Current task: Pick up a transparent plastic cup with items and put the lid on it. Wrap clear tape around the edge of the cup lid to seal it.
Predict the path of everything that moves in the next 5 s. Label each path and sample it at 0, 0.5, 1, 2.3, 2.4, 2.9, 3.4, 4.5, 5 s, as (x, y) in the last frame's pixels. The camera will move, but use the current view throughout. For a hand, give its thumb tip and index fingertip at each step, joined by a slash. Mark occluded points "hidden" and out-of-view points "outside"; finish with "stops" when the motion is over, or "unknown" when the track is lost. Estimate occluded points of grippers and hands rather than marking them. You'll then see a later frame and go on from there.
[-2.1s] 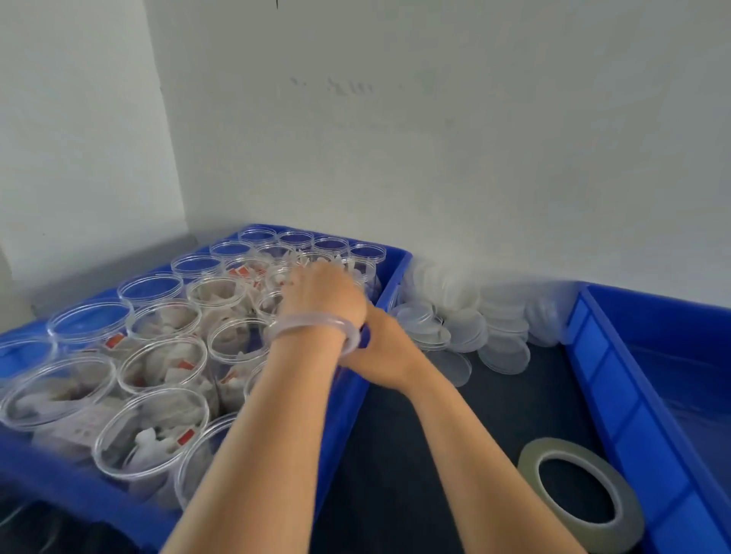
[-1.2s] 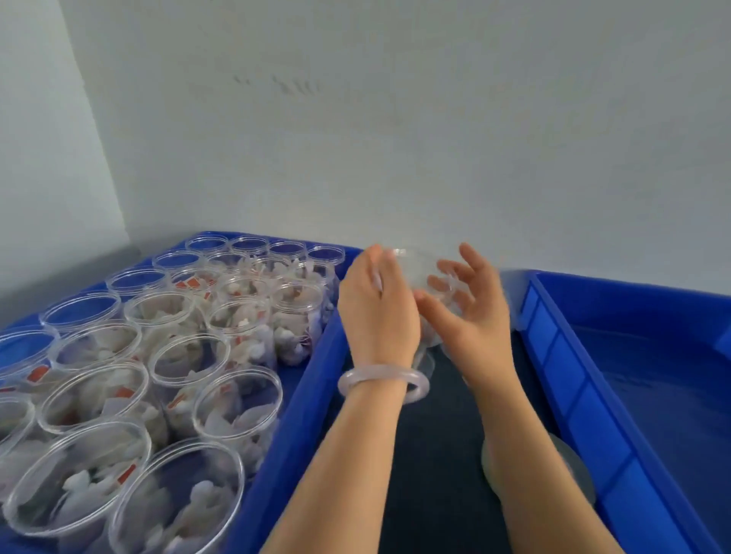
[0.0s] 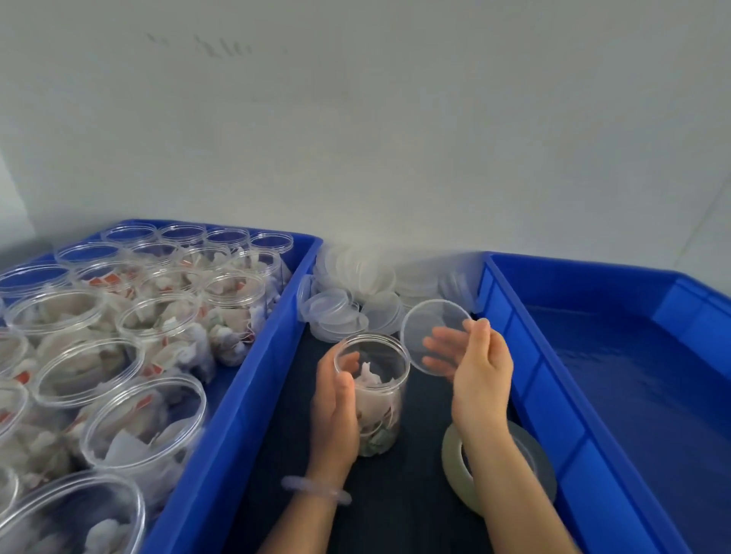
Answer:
clear plastic cup with sachets: (373, 400) (387, 406) (384, 408) (384, 405) (382, 405) (381, 406) (386, 407) (369, 386) (369, 386)
translucent round lid: (437, 337) (400, 354) (382, 358) (383, 361) (383, 363) (382, 365) (384, 360) (370, 352) (370, 352)
roll of clear tape: (498, 467) (498, 467) (498, 467) (498, 467) (498, 467) (498, 467) (498, 467) (461, 406) (460, 455)
left hand: (346, 368)/(354, 345) (406, 408)/(366, 338) (405, 397)/(374, 344) (403, 396)/(384, 355) (394, 398)/(390, 365) (414, 405)/(380, 355) (425, 406)/(383, 351) (396, 405)/(366, 410) (434, 428)/(434, 402)
right hand: (482, 320)/(461, 319) (418, 322)/(411, 324) (359, 356)/(373, 321) (343, 383)/(404, 315) (335, 384)/(404, 319) (351, 392)/(411, 323) (351, 385)/(393, 310) (440, 416)/(442, 401) (463, 432)/(440, 442)

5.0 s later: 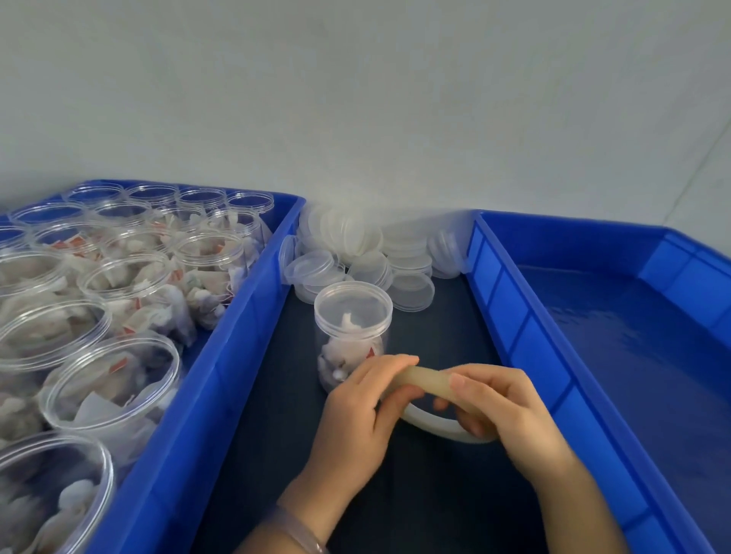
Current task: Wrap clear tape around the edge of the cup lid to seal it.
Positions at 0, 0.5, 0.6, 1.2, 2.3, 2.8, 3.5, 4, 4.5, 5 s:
clear plastic cup with sachets: (352, 343) (352, 343) (352, 343) (352, 343) (352, 343) (353, 356) (359, 371) (347, 383) (349, 395) (366, 394)
translucent round lid: (353, 307) (353, 307) (353, 307) (353, 307) (353, 307) (354, 309) (363, 320) (354, 321) (354, 323) (368, 324)
roll of clear tape: (443, 403) (433, 384) (427, 375) (426, 372) (439, 364) (427, 346) (426, 365) (446, 395) (442, 335) (449, 368)
left hand: (419, 380)/(419, 355) (436, 393)/(415, 350) (427, 393)/(409, 349) (397, 385)/(397, 381) (389, 370)/(394, 378) (379, 341)/(349, 295) (393, 352)/(353, 295) (373, 341)/(344, 308) (350, 335)/(344, 308) (389, 346)/(356, 295)
right hand: (448, 381)/(424, 393) (448, 400)/(408, 355) (433, 402)/(408, 348) (398, 414)/(405, 352) (416, 378)/(405, 362) (390, 342)/(391, 347) (381, 348)/(398, 358) (400, 347)/(402, 361) (394, 333)/(391, 326) (398, 343)/(391, 307)

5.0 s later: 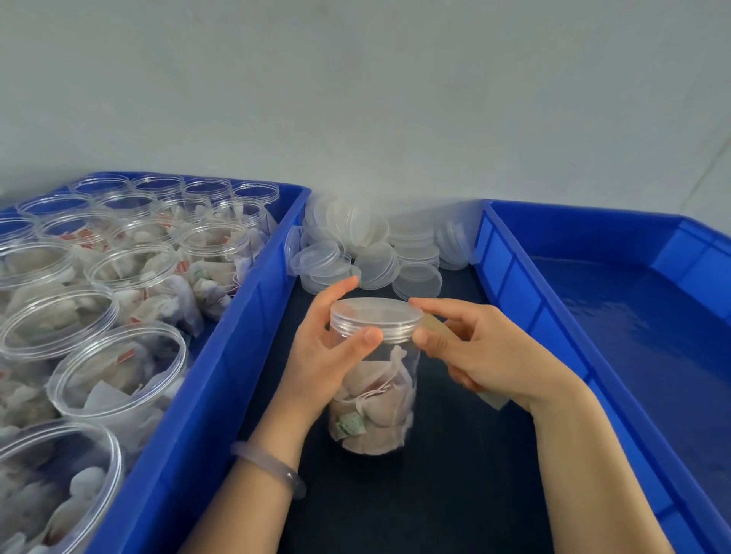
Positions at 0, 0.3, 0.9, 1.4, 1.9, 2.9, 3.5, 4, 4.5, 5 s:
clear plastic cup with sachets: (373, 384) (375, 370) (354, 380) (375, 379) (364, 395) (373, 372) (370, 379) (369, 380) (371, 383) (377, 383)
translucent round lid: (376, 314) (369, 313) (358, 313) (382, 317) (364, 327) (372, 316) (376, 319) (368, 318) (375, 320) (376, 327)
roll of clear tape: (459, 358) (435, 335) (441, 333) (454, 343) (448, 351) (440, 343) (450, 337) (448, 340) (444, 339) (452, 338)
left hand: (397, 335)/(363, 285) (411, 349)/(350, 290) (372, 341)/(345, 289) (391, 348)/(357, 289) (400, 361)/(359, 291) (412, 356)/(358, 271) (390, 357)/(371, 286) (395, 347)/(368, 291) (417, 361)/(393, 303) (403, 370)/(406, 311)
right hand: (407, 332)/(399, 297) (386, 332)/(384, 283) (397, 327)/(401, 329) (405, 341)/(396, 299) (434, 353)/(414, 330) (403, 345)/(399, 291) (410, 344)/(429, 327) (419, 341)/(416, 320) (408, 345)/(417, 305) (407, 358)/(419, 310)

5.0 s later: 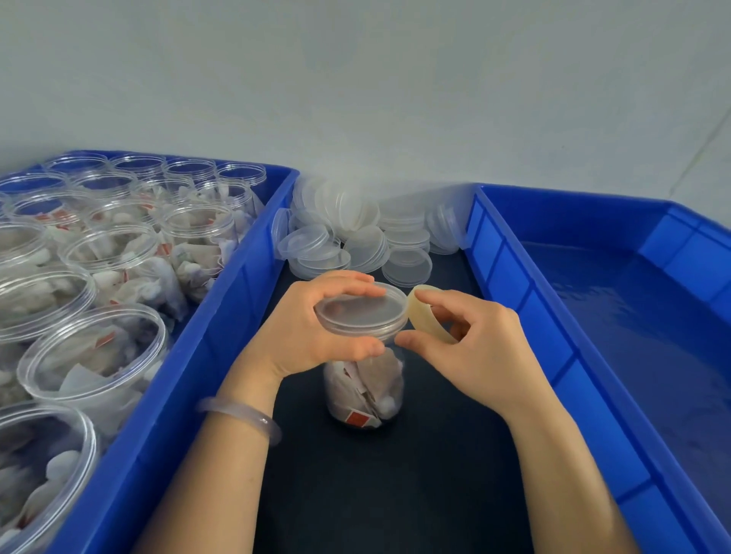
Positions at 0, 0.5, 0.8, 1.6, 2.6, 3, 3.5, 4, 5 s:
clear plastic cup with sachets: (363, 364) (361, 362) (361, 356) (357, 357) (360, 346) (365, 341) (369, 335) (367, 344) (364, 352)
translucent round lid: (362, 308) (363, 310) (359, 300) (360, 309) (358, 299) (365, 294) (368, 288) (367, 296) (367, 304)
roll of clear tape: (440, 320) (436, 320) (428, 316) (427, 328) (424, 325) (440, 326) (445, 328) (451, 315) (446, 307)
left hand: (389, 351)/(393, 292) (419, 358)/(419, 292) (416, 340)/(382, 256) (412, 359)/(412, 281) (408, 341)/(372, 303) (402, 323)/(370, 307) (392, 322)/(394, 253) (415, 350)/(413, 299) (411, 348)/(416, 291)
right hand: (394, 340)/(407, 292) (399, 345)/(397, 297) (401, 321)/(403, 285) (387, 337)/(399, 287) (390, 324)/(410, 334) (410, 327)/(434, 356) (416, 329)/(448, 359) (407, 325)/(443, 344) (400, 323)/(431, 314)

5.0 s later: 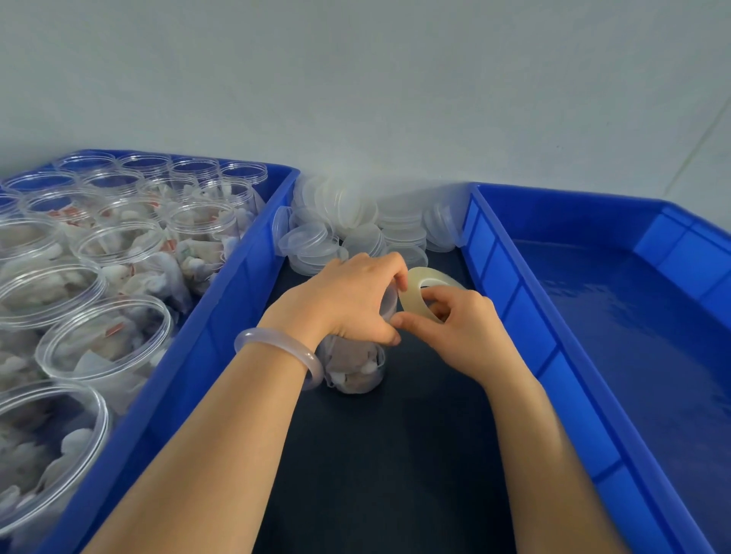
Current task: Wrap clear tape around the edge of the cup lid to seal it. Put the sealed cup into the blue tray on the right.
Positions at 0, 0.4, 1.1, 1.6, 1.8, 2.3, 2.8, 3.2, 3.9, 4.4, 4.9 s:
clear plastic cup with sachets: (358, 343) (348, 343) (349, 347) (354, 334) (352, 336) (352, 332) (351, 332) (350, 333) (352, 333) (362, 336) (534, 188)
translucent round lid: (361, 297) (351, 297) (352, 298) (353, 291) (354, 288) (351, 292) (351, 293) (350, 294) (348, 294) (361, 297) (541, 126)
roll of clear tape: (435, 299) (419, 308) (425, 321) (429, 331) (438, 345) stops
left hand: (403, 339)/(408, 284) (403, 328)/(399, 273) (385, 307)/(387, 291) (380, 295)/(384, 278) (430, 298)/(399, 258) (310, 280)/(339, 284) (307, 287)/(342, 283) (303, 285)/(337, 281) (304, 285)/(341, 283) (324, 291)/(351, 290) (501, 114)/(521, 114)
right hand: (392, 314)/(423, 307) (393, 315)/(394, 308) (390, 303)/(410, 335) (401, 328)/(425, 355) (392, 340)/(410, 347) (390, 313)/(398, 288) (397, 308)/(398, 291) (400, 325)/(410, 312) (396, 299)/(408, 300) (391, 252)/(380, 257) (590, 88)/(553, 116)

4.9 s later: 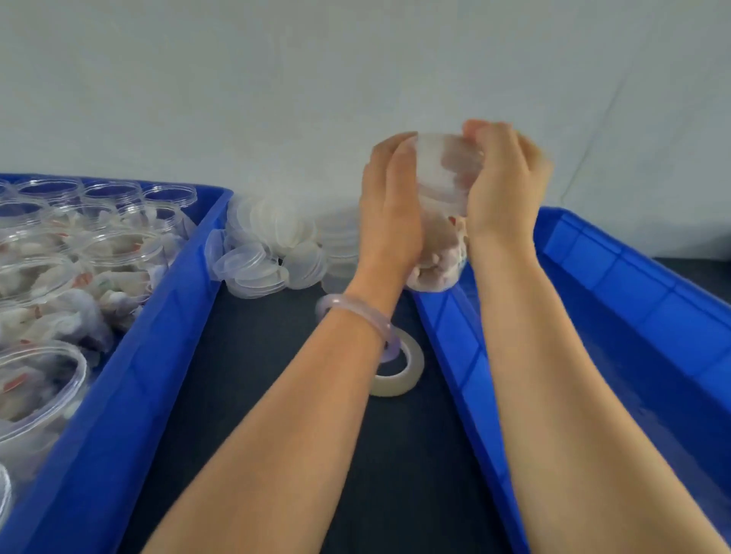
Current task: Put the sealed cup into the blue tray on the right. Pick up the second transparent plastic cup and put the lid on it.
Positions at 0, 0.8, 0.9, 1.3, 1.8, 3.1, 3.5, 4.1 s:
clear plastic cup with sachets: (439, 215) (455, 258) (448, 250) (431, 225) stops
translucent round lid: (441, 161) (450, 224) (444, 220) (430, 200) (431, 207) stops
clear plastic cup with sachets: (123, 282) (123, 282) (123, 282) (123, 282) (123, 282) (299, 322) (305, 326) (312, 341)
translucent round lid: (342, 278) (342, 278) (342, 278) (342, 278) (342, 278) (342, 278) (350, 281) (315, 295)
left hand: (408, 149)/(426, 149) (437, 225)/(445, 230) (431, 219)/(433, 216) (421, 216)/(427, 211) (328, 187)/(330, 170) (273, 280)/(285, 267) (264, 287)/(284, 273) (262, 292)/(292, 284)
right hand: (475, 131)/(450, 152) (454, 227)/(458, 222) (450, 218)/(454, 214) (443, 202)/(449, 204) (346, 179)/(343, 179) (273, 334)/(308, 271) (352, 269)/(383, 268) (326, 276)/(318, 265)

